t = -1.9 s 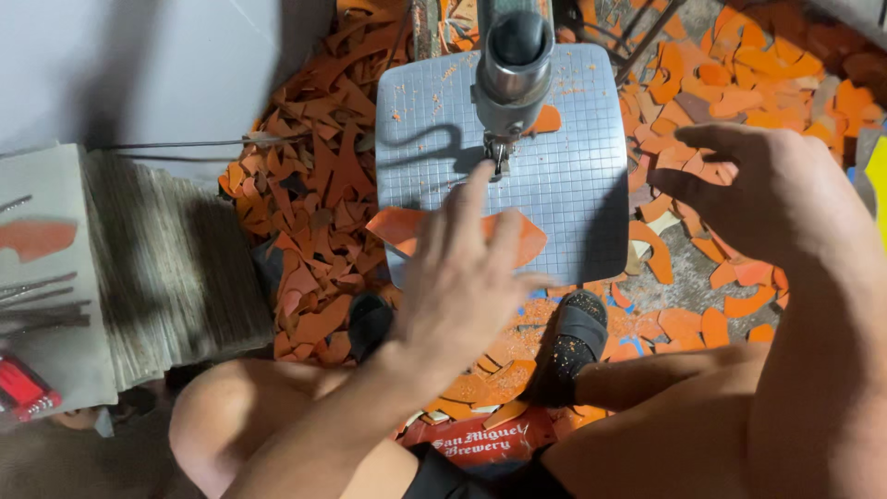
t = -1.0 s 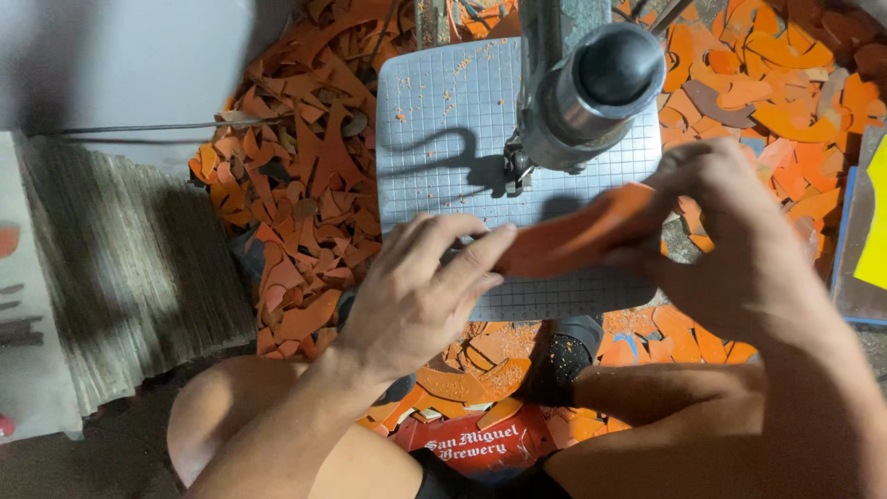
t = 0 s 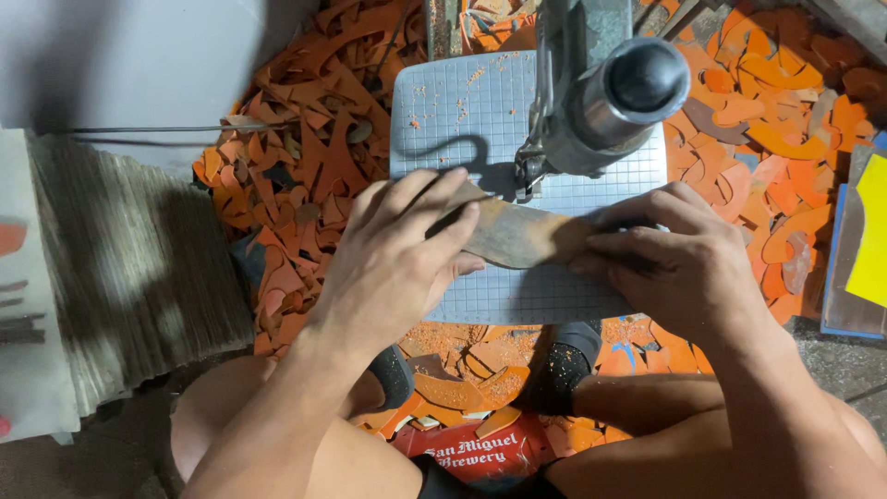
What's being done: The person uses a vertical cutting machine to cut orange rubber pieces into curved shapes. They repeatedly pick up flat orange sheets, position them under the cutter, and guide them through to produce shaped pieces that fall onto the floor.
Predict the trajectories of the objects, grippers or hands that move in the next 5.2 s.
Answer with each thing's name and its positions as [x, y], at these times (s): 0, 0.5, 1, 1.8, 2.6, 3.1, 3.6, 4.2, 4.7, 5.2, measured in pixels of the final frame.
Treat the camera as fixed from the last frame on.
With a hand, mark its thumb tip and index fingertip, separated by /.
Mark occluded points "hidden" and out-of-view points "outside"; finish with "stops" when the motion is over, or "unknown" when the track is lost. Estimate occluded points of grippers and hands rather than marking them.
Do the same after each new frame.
curved orange rubber piece with grey-tan back: [520, 233] [525, 228] [525, 224] [529, 215] [528, 211] [517, 214] [522, 208] [530, 205] [526, 177] [520, 164]
left hand: [477, 268]/[468, 214] [479, 248]/[478, 209] [483, 243]/[479, 214] [504, 248]/[482, 208] [529, 243]/[502, 205] [473, 277]/[472, 240] [507, 281]/[495, 241] [549, 269]/[520, 239] [524, 285]/[505, 201] [499, 280]/[501, 215]
right hand: [599, 266]/[590, 242] [586, 265]/[596, 244] [578, 251]/[596, 233] [604, 201]/[621, 187] [626, 125]/[635, 123] [546, 260]/[557, 203] [561, 230]/[568, 181] [569, 206]/[571, 182] [536, 243]/[557, 227] [536, 257]/[562, 233]

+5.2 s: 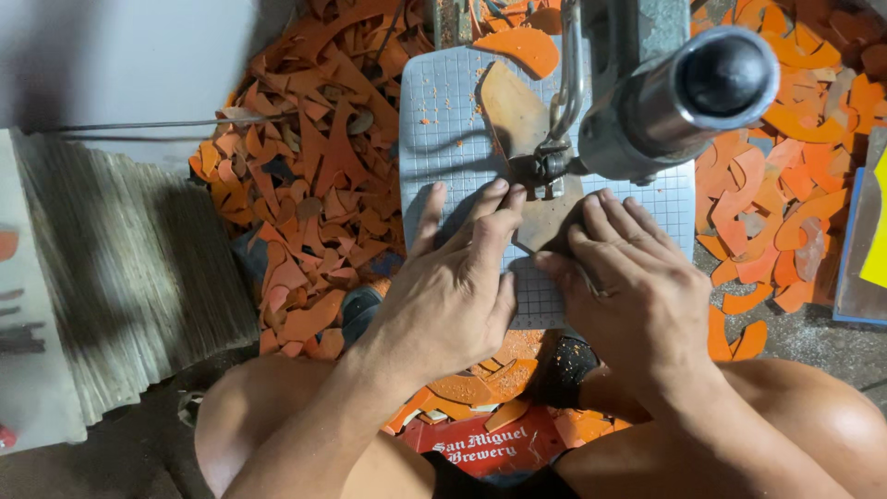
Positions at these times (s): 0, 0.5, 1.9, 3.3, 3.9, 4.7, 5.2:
curved orange rubber piece with grey-tan back: [531, 155] [518, 137] [490, 121] hidden hidden hidden hidden
orange rubber scrap: hidden hidden hidden hidden [491, 375] [495, 468] hidden
left hand: [509, 276]/[512, 210] [515, 269]/[515, 195] [518, 249]/[518, 160] [341, 144]/[332, 53] [417, 347]/[423, 339] outside/[464, 402] [408, 362]/[396, 349]
right hand: [547, 252]/[574, 228] [559, 240]/[580, 203] [577, 181]/[594, 168] [809, 172]/[785, 188] [499, 352]/[506, 334] outside/[509, 432] [600, 290]/[594, 297]

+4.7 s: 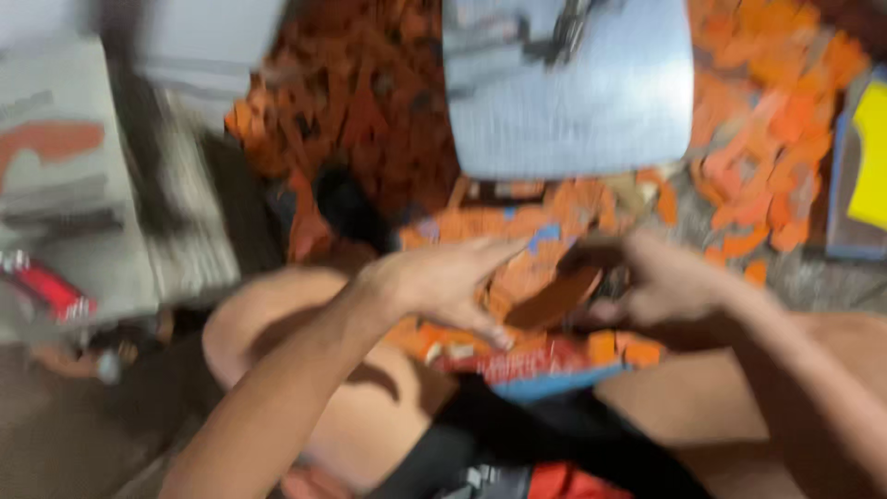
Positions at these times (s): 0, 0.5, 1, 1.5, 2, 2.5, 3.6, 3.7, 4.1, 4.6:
curved orange rubber piece: hidden hidden hidden hidden hidden hidden [617, 117] [612, 98] [613, 73] [614, 71]
dark brown rubber scrap: hidden [470, 302] [470, 302] [470, 302] [511, 274] [664, 208] hidden hidden hidden hidden
left hand: [498, 349]/[518, 253] [446, 276]/[434, 267] [469, 270]/[470, 262] [454, 298]/[455, 284] [513, 296]/[510, 280] [483, 286]/[477, 273] [581, 163]/[575, 100] [586, 145]/[573, 85] [586, 116]/[569, 68] [587, 103]/[568, 53]
right hand: [575, 322]/[563, 273] [636, 194]/[629, 206] [576, 228]/[578, 243] [543, 265]/[552, 260] [522, 276]/[519, 255] [653, 195]/[649, 206] [667, 91]/[673, 49] [658, 90]/[657, 38] [661, 84]/[667, 30] [668, 77]/[662, 60]

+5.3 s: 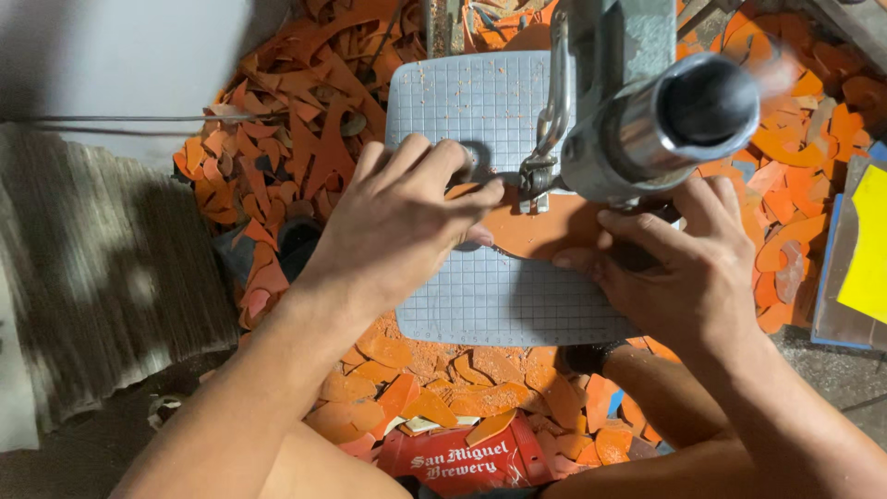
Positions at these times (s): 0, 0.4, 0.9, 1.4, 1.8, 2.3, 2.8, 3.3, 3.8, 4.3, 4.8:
curved orange rubber piece: [543, 227] [541, 220] [530, 216] [547, 222] [545, 215] [541, 214] [537, 214] [539, 205] [537, 189] [539, 171] [534, 156]
left hand: [489, 237]/[491, 200] [484, 217]/[498, 178] [489, 186]/[475, 148] [553, 289]/[490, 207] [553, 262]/[486, 177] [519, 233]/[491, 154] [503, 210]/[509, 139] [504, 193]/[516, 119] [551, 278]/[493, 202] [529, 247]/[499, 173] [510, 221]/[499, 165]
right hand: [585, 256]/[602, 211] [555, 255]/[597, 218] [549, 260]/[583, 225] [612, 276]/[611, 241] [596, 286]/[602, 251] [551, 301]/[572, 265] [520, 280]/[544, 258] [510, 268]/[536, 248] [576, 258]/[573, 194] [568, 249]/[566, 191] [562, 240]/[566, 186]

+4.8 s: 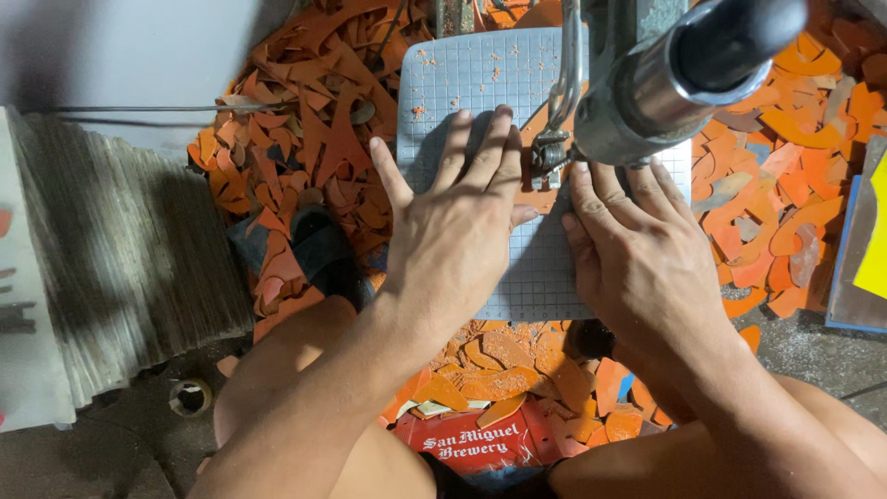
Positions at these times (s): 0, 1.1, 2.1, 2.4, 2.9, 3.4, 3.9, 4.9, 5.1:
curved orange rubber piece: [543, 136] [543, 119] [785, 129] hidden hidden hidden hidden hidden hidden
curved bright orange rubber piece: hidden hidden hidden hidden hidden [538, 363] [492, 251] [517, 206] [517, 206]
left hand: [518, 203]/[507, 146] [514, 163]/[521, 115] [332, 163]/[320, 165] [382, 315]/[380, 309] [418, 352]/[421, 339] [480, 350]/[526, 345] [410, 219]/[429, 180] [471, 229]/[479, 182] [476, 226]/[480, 178]
right hand: [570, 219]/[575, 165] [570, 200]/[580, 155] [629, 244]/[630, 225] [556, 317]/[556, 299] [575, 323]/[572, 295] [612, 401]/[577, 357] [579, 286]/[573, 251] [584, 239]/[593, 215] [588, 230]/[603, 204]

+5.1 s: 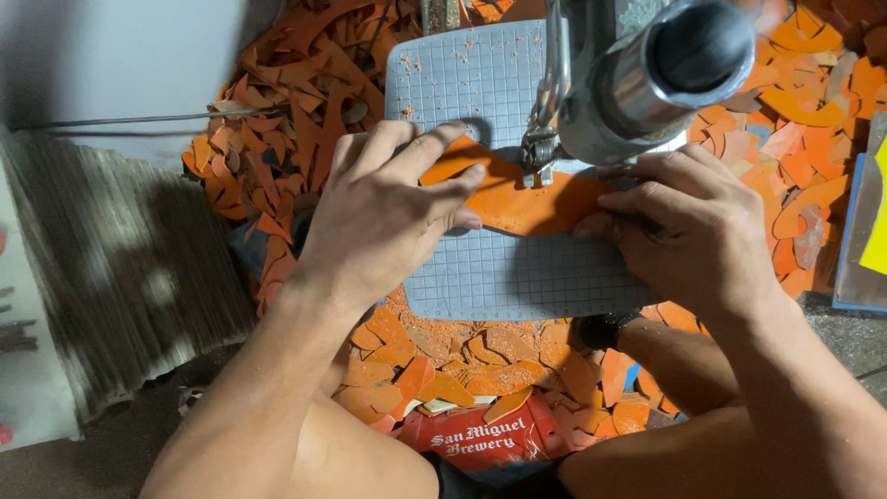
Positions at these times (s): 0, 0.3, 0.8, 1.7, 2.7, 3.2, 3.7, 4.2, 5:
curved bright orange rubber piece: [518, 202] [526, 201] [534, 204] [525, 204] [544, 185] [541, 162] [540, 147] [529, 135] [509, 120]
left hand: [478, 225]/[479, 176] [492, 240]/[479, 195] [514, 245]/[506, 198] [486, 270]/[491, 229] [545, 270]/[531, 222] [573, 262]/[548, 202] [498, 283]/[514, 181] [522, 270]/[516, 180] [561, 267]/[518, 175]
right hand: [592, 223]/[606, 196] [598, 198]/[621, 165] [643, 138]/[651, 123] [564, 255]/[571, 207] [591, 195]/[592, 173] [602, 178]/[596, 160] [557, 245]/[574, 213] [568, 238]/[584, 204] [585, 216]/[591, 173]

